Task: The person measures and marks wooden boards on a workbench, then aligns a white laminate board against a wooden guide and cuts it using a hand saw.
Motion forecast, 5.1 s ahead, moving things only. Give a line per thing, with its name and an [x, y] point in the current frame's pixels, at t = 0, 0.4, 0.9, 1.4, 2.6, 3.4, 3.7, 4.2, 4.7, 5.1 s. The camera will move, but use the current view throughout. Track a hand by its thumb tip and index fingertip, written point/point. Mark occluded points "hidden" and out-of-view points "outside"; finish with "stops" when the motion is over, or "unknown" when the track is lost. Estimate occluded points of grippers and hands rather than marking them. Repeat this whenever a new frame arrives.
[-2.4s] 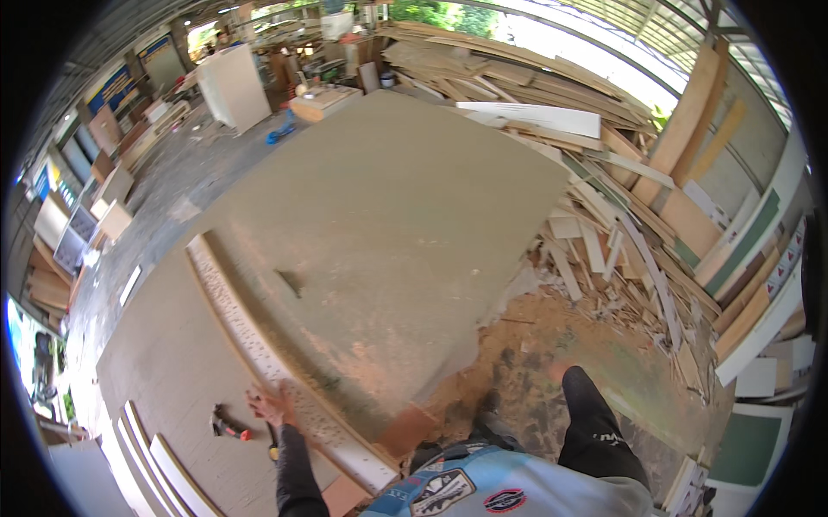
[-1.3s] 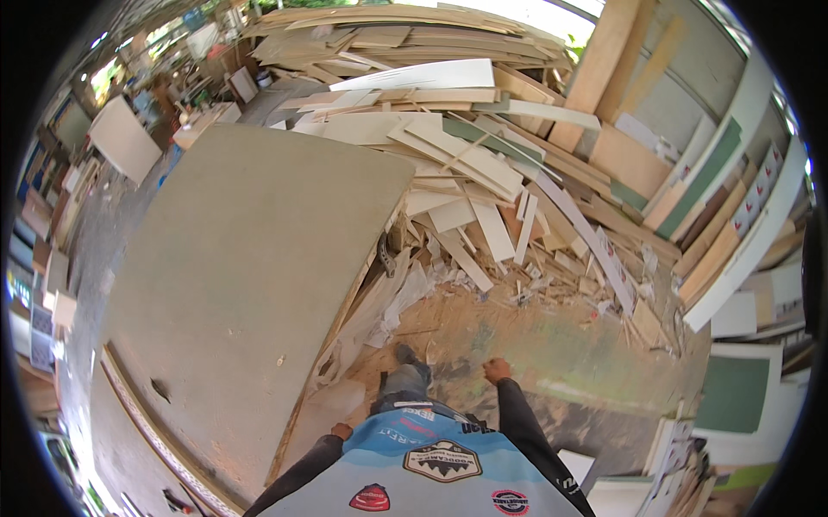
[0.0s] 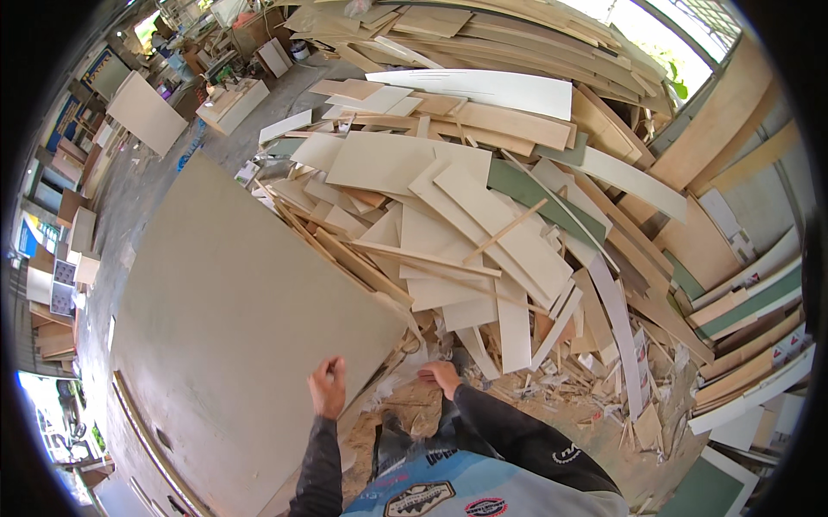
white laminate board: [399, 164] [399, 164] [399, 164] [399, 164] [410, 174] [316, 349] [306, 369] [284, 409] [274, 429] [269, 437]
left hand: [342, 361]/[340, 364] [356, 287]/[336, 273] [358, 295]/[338, 287] [365, 296]/[345, 289] [372, 279]/[350, 265] [371, 422]/[355, 404] [301, 457]/[286, 445] [270, 484]/[262, 474] [231, 511]/[230, 504] outside
right hand: [424, 362]/[419, 367] [443, 265]/[437, 268] [464, 213]/[466, 207] [475, 217]/[491, 220] [397, 191]/[386, 182] [244, 430]/[229, 426] outside [338, 415]/[339, 414] [313, 449]/[317, 444] [321, 466]/[329, 473]

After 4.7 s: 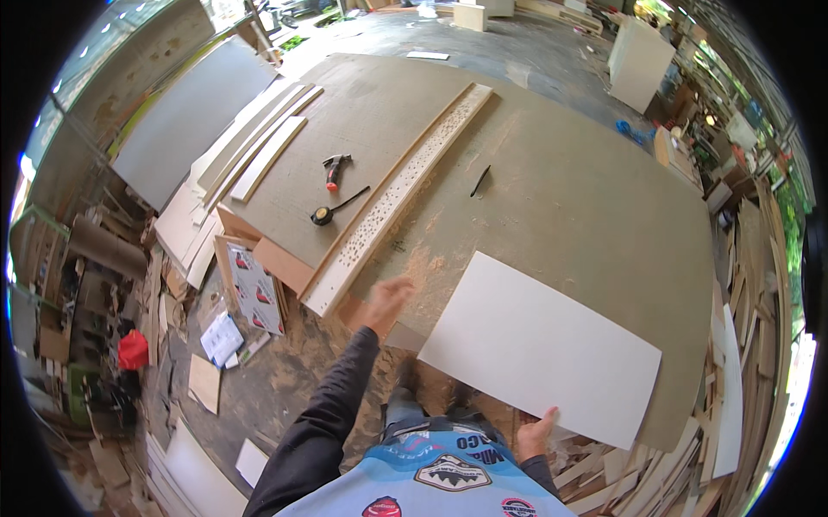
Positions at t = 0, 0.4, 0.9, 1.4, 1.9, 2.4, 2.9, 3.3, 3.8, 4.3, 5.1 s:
black tape measure: [321, 215] [325, 219] [387, 253] [500, 396] [481, 470] [482, 469] [491, 372] [345, 328] [292, 214] [287, 208] [287, 208]
left hand: [407, 290]/[410, 284] [329, 233]/[322, 212] [386, 274]/[390, 249] [500, 380]/[501, 376] [558, 285]/[554, 282] [557, 284]/[554, 280] [486, 355]/[490, 356] [352, 316]/[356, 314] [310, 222]/[302, 211] [247, 194]/[230, 192] [232, 212]/[222, 203]
right hand: [558, 406]/[545, 398] [545, 418]/[525, 421] [432, 356]/[456, 332] [483, 388]/[497, 393] [464, 463]/[474, 464] [461, 461]/[477, 462] [475, 375]/[492, 359] [364, 356]/[366, 328] [423, 293]/[429, 290] [436, 340]/[445, 333] [437, 349]/[458, 343]

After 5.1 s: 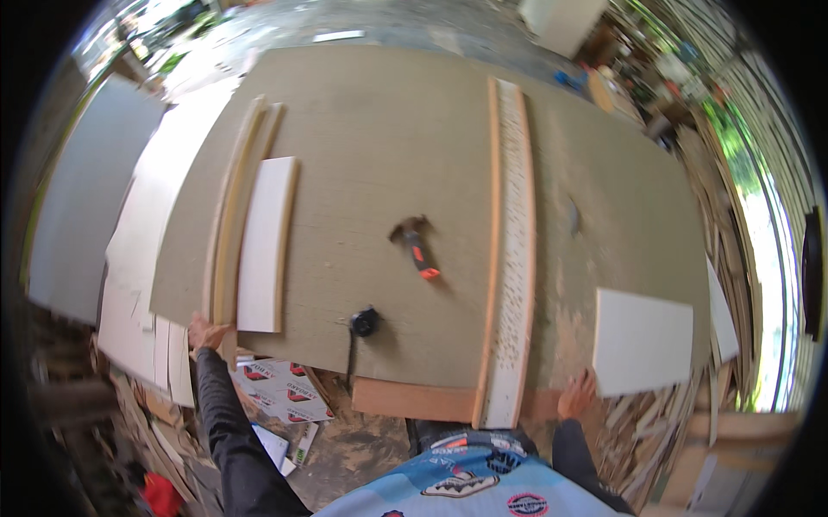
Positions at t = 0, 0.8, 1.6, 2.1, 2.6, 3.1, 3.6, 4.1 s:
pair of long white-faced plywood strips: [238, 207] [241, 227] [241, 214] [241, 214] [230, 224] [215, 219] [221, 226] [309, 290]
single long wooden strip: [228, 207] [237, 222] [233, 213] [286, 222] stops
left hand: [228, 329]/[202, 320] [230, 336]/[216, 337] [225, 312]/[217, 315] [234, 294]/[225, 295] [244, 304]/[224, 302] [222, 305]/[199, 302] [229, 306]/[218, 304] [316, 356]/[324, 358]
right hand: [570, 382]/[585, 370] [607, 369]/[611, 370] [600, 398]/[603, 400] [587, 386]/[588, 390] [569, 394]/[571, 396] [569, 405]/[570, 408] [588, 401]/[588, 402] [534, 328]/[524, 318]

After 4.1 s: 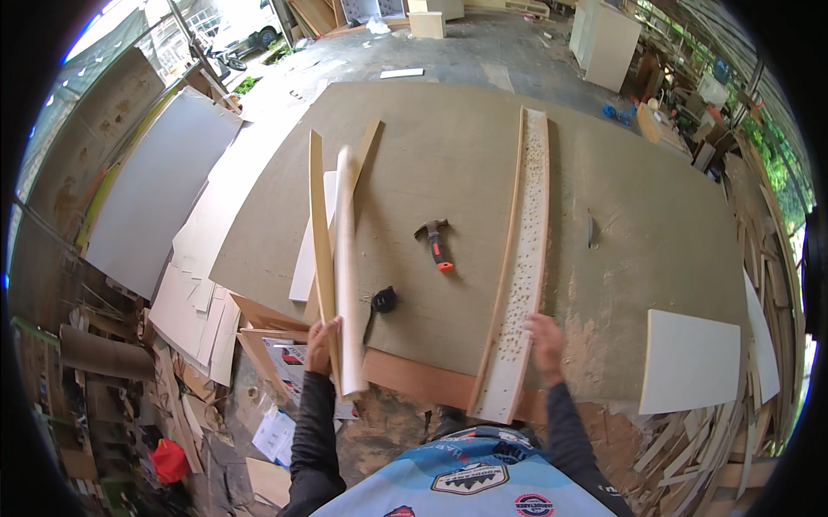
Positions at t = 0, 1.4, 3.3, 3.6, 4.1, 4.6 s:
pair of long white-faced plywood strips: [334, 258] [509, 289] [533, 279] [536, 277] [527, 281] [534, 283]
left hand: [334, 319]/[340, 324] [499, 375]/[499, 357] [514, 409]/[497, 400] [511, 407]/[495, 399] [504, 400]/[487, 400] [575, 339]/[563, 324]
right hand: [535, 324]/[528, 316] [498, 381]/[519, 341] [512, 327]/[525, 314] [512, 334]/[526, 315] [563, 366]/[558, 361] [674, 415]/[669, 422]

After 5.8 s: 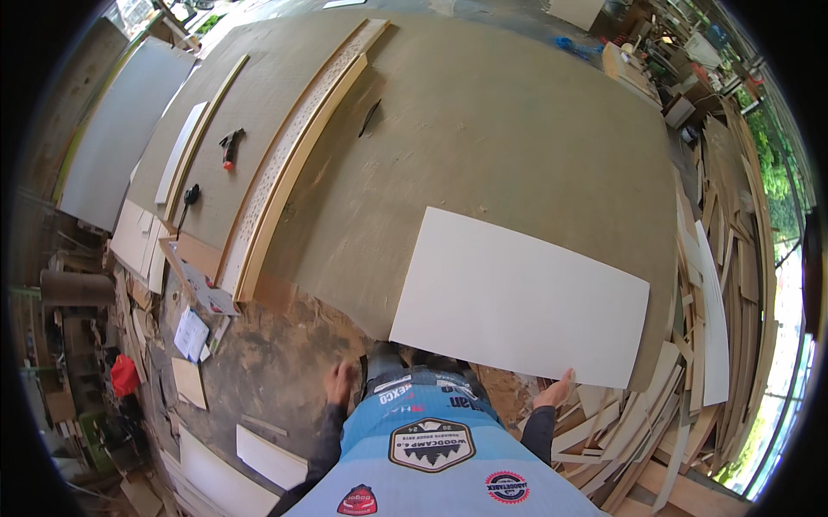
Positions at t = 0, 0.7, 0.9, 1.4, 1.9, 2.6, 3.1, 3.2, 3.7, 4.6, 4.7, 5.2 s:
white laminate board: [520, 297] [466, 299] [422, 290] [383, 268] [385, 264] stops
left hand: [349, 368]/[349, 371] [314, 327]/[315, 324] [269, 313]/[271, 313] [263, 298]/[262, 297] [294, 294]/[292, 289] [316, 306]/[310, 270] [325, 307]/[315, 268] [326, 307]/[315, 268] [327, 303]/[317, 270] [320, 297]/[315, 270] stops
right hand: [571, 369]/[562, 366] [538, 378]/[536, 370] [495, 371]/[495, 362] [461, 349]/[459, 345] [465, 318]/[456, 321] [449, 303]/[444, 310] [445, 297]/[440, 307] [444, 297]/[440, 306] [444, 296]/[439, 308] stops

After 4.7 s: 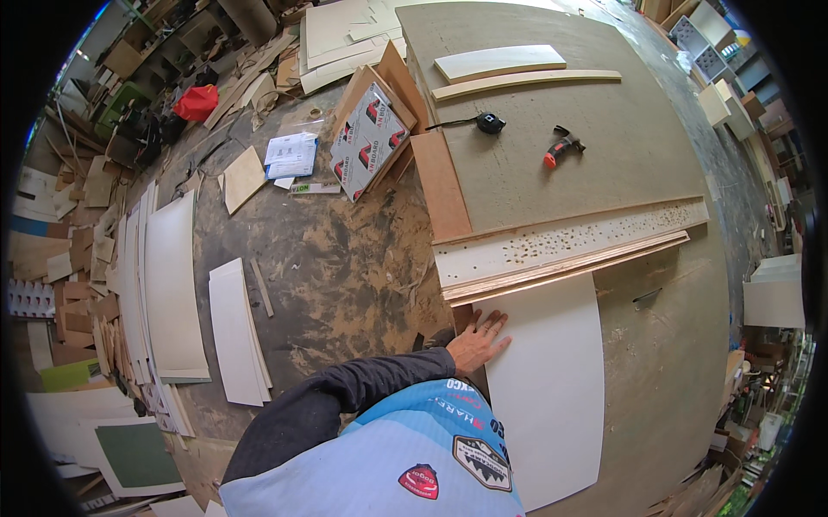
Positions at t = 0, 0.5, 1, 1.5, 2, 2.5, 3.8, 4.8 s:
left hand: [487, 352]/[508, 335] [488, 350]/[508, 334] [487, 350]/[509, 334] [487, 350]/[509, 333] [489, 349]/[508, 333] [490, 347]/[507, 332] [499, 340]/[515, 323] [494, 333]/[520, 317]
right hand: [528, 431]/[510, 425] [527, 433]/[508, 426] [527, 435]/[507, 427] [527, 438]/[505, 429] [527, 440]/[505, 432] [527, 446]/[503, 437] [529, 464]/[504, 452] [501, 465]/[542, 448]

